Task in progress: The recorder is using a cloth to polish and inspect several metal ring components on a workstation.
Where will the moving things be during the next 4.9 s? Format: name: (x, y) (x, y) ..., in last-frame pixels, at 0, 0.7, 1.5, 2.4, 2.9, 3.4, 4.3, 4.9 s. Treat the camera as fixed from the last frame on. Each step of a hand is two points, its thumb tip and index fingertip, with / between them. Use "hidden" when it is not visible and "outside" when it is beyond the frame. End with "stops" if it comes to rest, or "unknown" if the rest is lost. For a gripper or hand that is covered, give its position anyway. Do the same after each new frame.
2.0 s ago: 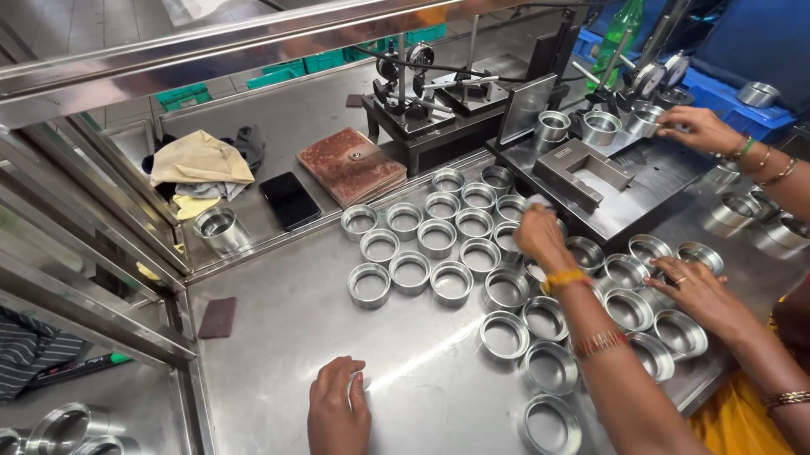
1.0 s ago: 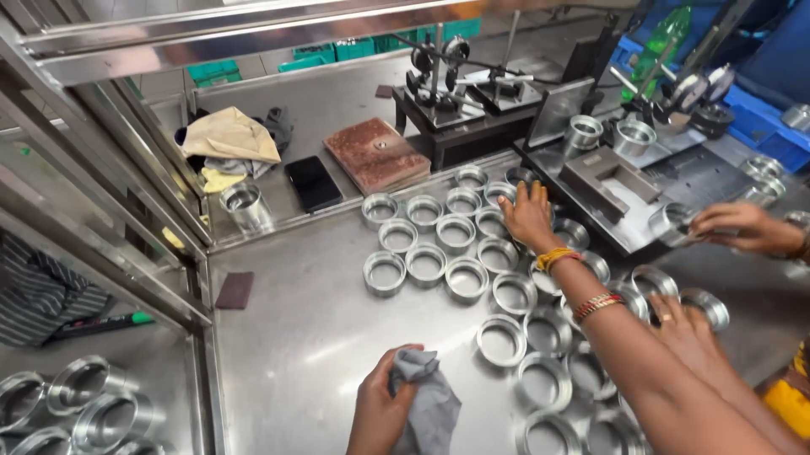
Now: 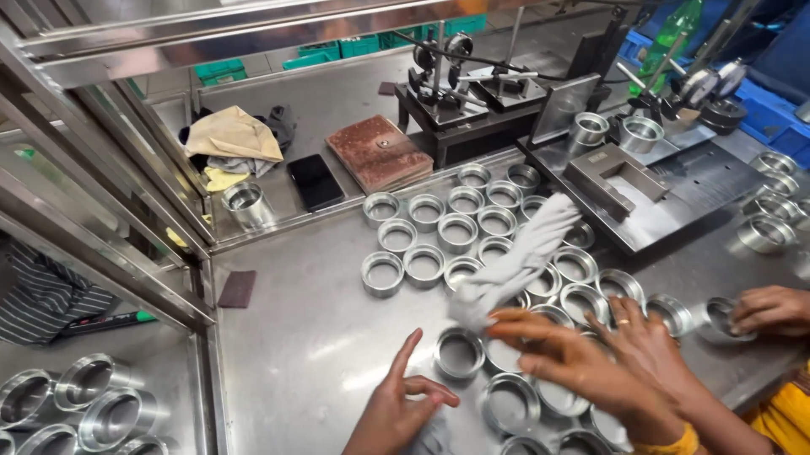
small grey cloth: (430, 436) (382, 449) outside hidden hidden hidden (313, 444) (313, 444)
long off-white cloth: (516, 262) (390, 374) (504, 445) (516, 429) (451, 333) (356, 351) (379, 449) (379, 449)
pale blue-grey cloth: hidden hidden hidden hidden hidden hidden (425, 325) (363, 385)
left hand: (435, 395)/(418, 339) (348, 430)/(349, 413) (202, 399)/(260, 393) (456, 418)/(453, 396) (440, 399)/(399, 350) (330, 422)/(306, 392) (286, 416)/(288, 360) (296, 385)/(336, 357)
right hand: (567, 352)/(541, 320) (504, 337)/(496, 316) (780, 266)/(762, 258) (631, 299)/(622, 279) (759, 171)/(755, 169) (644, 268)/(639, 261) (475, 279)/(462, 281) (464, 331)/(457, 298)

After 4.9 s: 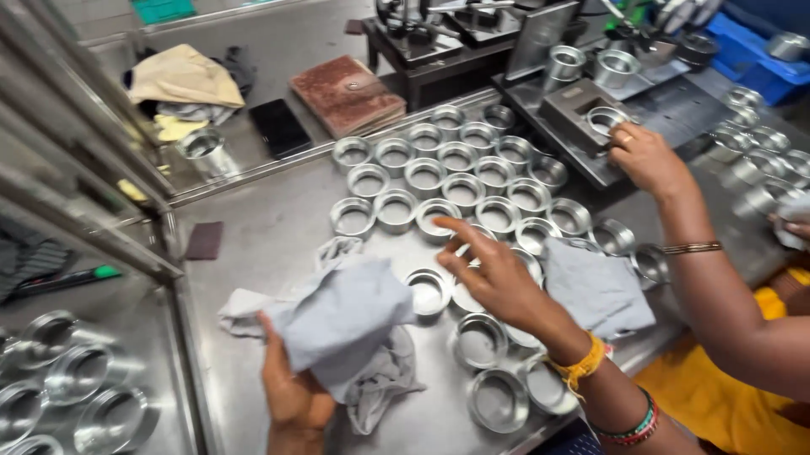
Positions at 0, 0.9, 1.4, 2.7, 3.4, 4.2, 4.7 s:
small grey cloth: (290, 371) (290, 371) (290, 371) (343, 311) (412, 320) outside (555, 376)
long off-white cloth: (370, 360) (370, 360) (338, 308) hidden hidden hidden hidden
pale blue-grey cloth: (344, 322) (335, 390) (246, 423) hidden hidden hidden hidden
pale blue-grey cloth: (595, 291) (518, 294) (179, 376) hidden hidden hidden hidden
shiny metal ring: (497, 401) (497, 401) (497, 401) (497, 401) (497, 401) (481, 395) (451, 396)
left hand: (275, 323)/(315, 297) (335, 365)/(355, 301) (236, 348)/(238, 330) (329, 322)/(317, 286) (408, 333)/(410, 316) (420, 394)/(416, 395) (452, 438)/(464, 412)
right hand: (443, 263)/(436, 232) (526, 255)/(524, 248) (313, 376)/(302, 308) (605, 155)/(608, 142) (529, 303)/(534, 247) (492, 436)/(469, 425) (538, 381)/(537, 358)

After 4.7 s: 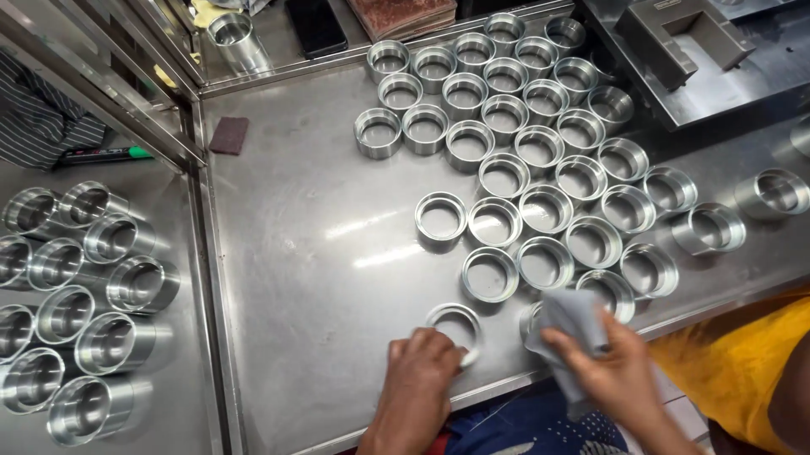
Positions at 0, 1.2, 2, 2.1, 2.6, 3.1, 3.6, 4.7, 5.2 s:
small grey cloth: (572, 335) (457, 321) (457, 323) (454, 318) (454, 319) (443, 321) (447, 315) (466, 310) (465, 307)
shiny metal ring: (453, 334) (447, 353) (444, 360) (447, 355) (440, 354) (443, 357) (446, 350) (452, 332) (453, 332)
left hand: (447, 373)/(464, 352) (473, 393)/(467, 374) (466, 400)/(464, 382) (463, 402)/(462, 387) (460, 397)/(459, 377) (454, 407)/(455, 388) (450, 397)/(454, 380) (446, 356)/(461, 360) (466, 367)/(465, 349)
right hand: (551, 336)/(557, 312) (450, 358)/(436, 333) (451, 351)/(438, 317) (442, 352)/(431, 330) (451, 350)/(433, 314) (430, 348)/(426, 347) (436, 342)/(429, 340) (452, 332)/(441, 313) (450, 331)/(440, 305)

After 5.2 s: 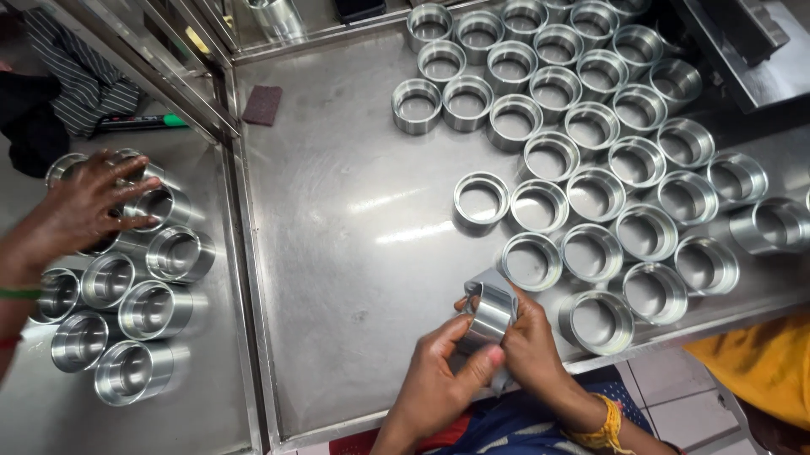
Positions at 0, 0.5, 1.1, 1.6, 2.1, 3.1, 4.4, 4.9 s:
small grey cloth: (496, 288) (472, 345) stops
shiny metal ring: (487, 315) (305, 200) (321, 223) (382, 253) (380, 270) (383, 273) (370, 273) (370, 276)
maroon abrasive pad: (262, 105) (262, 105) (308, 135) (424, 259) (409, 288) (410, 297) (401, 286) (404, 294)
left hand: (498, 350)/(498, 332) (315, 220)/(305, 208) (319, 241)/(312, 232) (392, 240)/(374, 208) (395, 223)/(374, 262) (385, 218)/(378, 265) (380, 225)/(374, 267) (380, 229)/(370, 265)
right hand: (480, 313)/(470, 285) (382, 216)/(396, 202) (305, 148)/(308, 132) (409, 277)/(406, 262) (394, 276)/(405, 301) (397, 304)/(398, 307) (389, 280)/(389, 302) (388, 289)/(386, 301)

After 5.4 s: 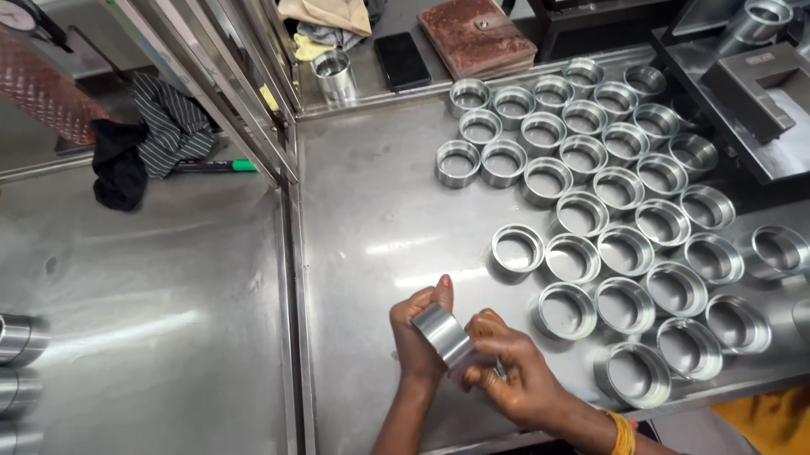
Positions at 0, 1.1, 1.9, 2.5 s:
small grey cloth: (533, 390) (533, 390) (533, 390) (564, 322)
shiny metal ring: (443, 335) (438, 339) (412, 343) (471, 352)
maroon abrasive pad: (471, 368) (469, 372) (418, 186) (417, 172)
left hand: (446, 277)/(444, 322) (454, 282)/(445, 317) (401, 324)/(403, 337) (483, 370)/(481, 360)
right hand: (465, 373)/(464, 369) (476, 375)/(461, 359) (449, 202)/(466, 162) (565, 347)/(563, 313)

